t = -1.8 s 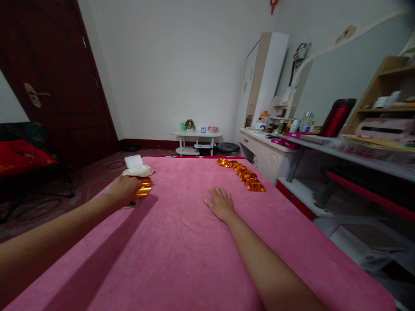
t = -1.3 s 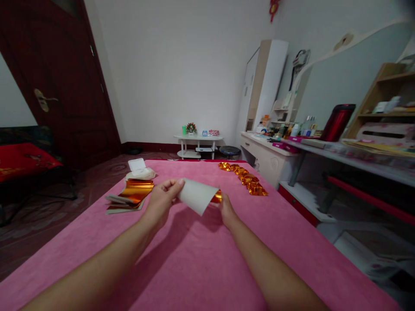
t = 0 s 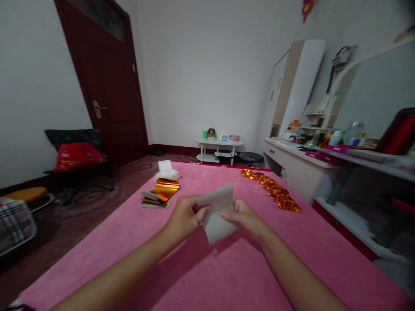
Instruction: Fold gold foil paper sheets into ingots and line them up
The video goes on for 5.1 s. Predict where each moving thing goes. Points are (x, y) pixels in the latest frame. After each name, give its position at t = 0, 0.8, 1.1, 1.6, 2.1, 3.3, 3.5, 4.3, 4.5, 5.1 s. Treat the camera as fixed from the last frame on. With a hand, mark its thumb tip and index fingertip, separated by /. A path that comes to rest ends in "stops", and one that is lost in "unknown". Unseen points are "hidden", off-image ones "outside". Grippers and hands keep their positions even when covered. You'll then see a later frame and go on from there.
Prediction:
gold foil paper sheet: (217, 213) (213, 231) (222, 259) (223, 237) (222, 237) (221, 229) stops
left hand: (208, 207)/(210, 209) (211, 230)/(211, 206) (200, 264)/(219, 258) (214, 239)/(205, 242) (211, 244)/(209, 228) (214, 220)/(210, 228) stops
right hand: (220, 212)/(215, 203) (225, 240)/(217, 243) (240, 282)/(229, 283) (231, 236)/(234, 240) (229, 236)/(230, 224) (230, 220)/(233, 227) (231, 218)/(231, 224) (233, 217)/(232, 221) stops

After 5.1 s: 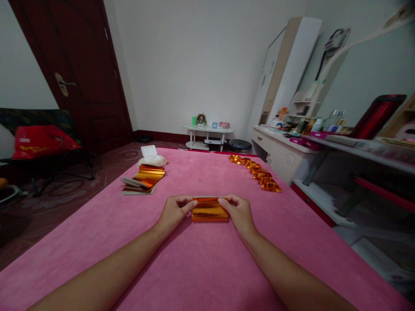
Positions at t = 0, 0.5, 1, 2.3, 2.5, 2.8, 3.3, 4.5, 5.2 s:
left hand: (198, 202)/(197, 209) (199, 201)/(195, 211) (196, 198)/(195, 206) (196, 198)/(195, 203) (197, 203)/(193, 212) (195, 208)/(194, 212) (203, 211)/(206, 208) (201, 223)/(204, 210) (201, 231)/(208, 214)
right hand: (220, 199)/(220, 203) (220, 198)/(221, 203) (221, 199)/(218, 202) (222, 198)/(221, 205) (219, 201)/(221, 210) (218, 208)/(220, 214) (219, 211)/(219, 207) (164, 241)/(184, 198) (207, 246)/(221, 210)

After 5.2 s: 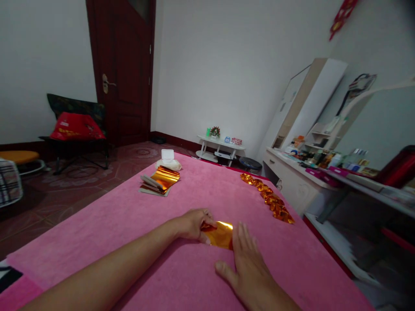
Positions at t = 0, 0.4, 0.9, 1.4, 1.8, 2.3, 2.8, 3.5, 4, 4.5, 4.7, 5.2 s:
gold foil paper sheet: (219, 234) (217, 231) (218, 234) (218, 232) (224, 207) (217, 212) (219, 209) (237, 205) (235, 216) (232, 215) (230, 215) (224, 226)
left hand: (210, 246)/(218, 230) (211, 246)/(218, 230) (212, 247)/(219, 228) (213, 246)/(218, 222) (216, 210)/(212, 210) (221, 217)/(219, 219) (224, 216)/(224, 221) (212, 204)/(209, 218) (225, 217)/(222, 231) unknown
right hand: (217, 264)/(232, 229) (207, 287)/(218, 239) (230, 219)/(233, 216) (225, 229)/(229, 237) (232, 212)/(232, 222) (228, 215)/(228, 222) (222, 217)/(221, 233) (243, 210)/(244, 225) (223, 217)/(225, 236) (252, 209)/(244, 218) (242, 212)/(233, 210) (235, 216)/(231, 217)

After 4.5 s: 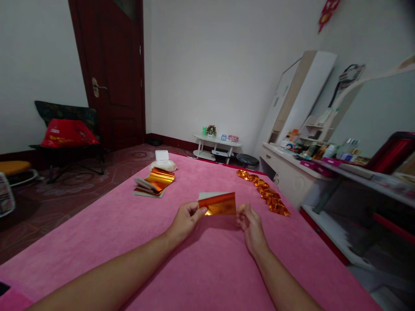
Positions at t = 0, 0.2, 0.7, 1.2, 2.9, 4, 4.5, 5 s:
gold foil paper sheet: (225, 211) (224, 211) (218, 223) (218, 223) (211, 221) (211, 220) (211, 221) (215, 222)
right hand: (245, 204)/(238, 213) (235, 208)/(227, 206) (228, 212)/(225, 214) (230, 211)/(227, 216) (225, 232)/(221, 229) (219, 228)/(218, 232) (220, 231)/(221, 237) (219, 229)/(212, 213)

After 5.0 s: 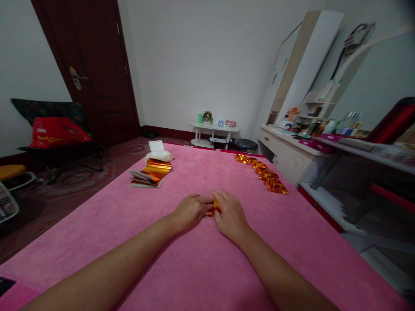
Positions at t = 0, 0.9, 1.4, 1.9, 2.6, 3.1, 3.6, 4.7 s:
gold foil paper sheet: (213, 206) (210, 208) (210, 207) (213, 193) stops
left hand: (213, 214)/(218, 213) (208, 219)/(209, 191) (207, 197)/(208, 200) (209, 199)/(207, 207) (206, 193)/(205, 205) (207, 197)/(206, 203) (207, 193)/(201, 205) (204, 193)/(201, 203)
right hand: (218, 212)/(211, 198) (219, 201)/(218, 196) (218, 199)/(219, 201) (223, 192)/(224, 202) (220, 196)/(221, 205) stops

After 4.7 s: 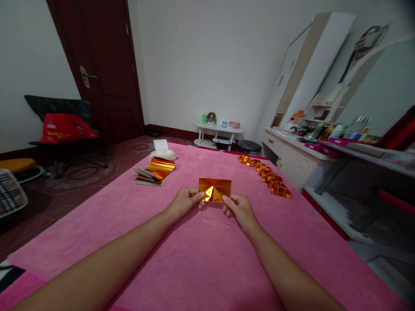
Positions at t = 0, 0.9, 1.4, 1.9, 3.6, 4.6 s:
gold foil paper sheet: (215, 191) (213, 196) (214, 198) (215, 199) (222, 201) (207, 196)
left hand: (208, 193)/(204, 203) (204, 199)/(202, 182) (202, 201)/(204, 184) (205, 201)/(208, 204) unknown
right hand: (223, 196)/(224, 208) (223, 201)/(228, 213) (223, 205)/(226, 212) (224, 205)/(228, 205) (193, 192)/(211, 183) unknown

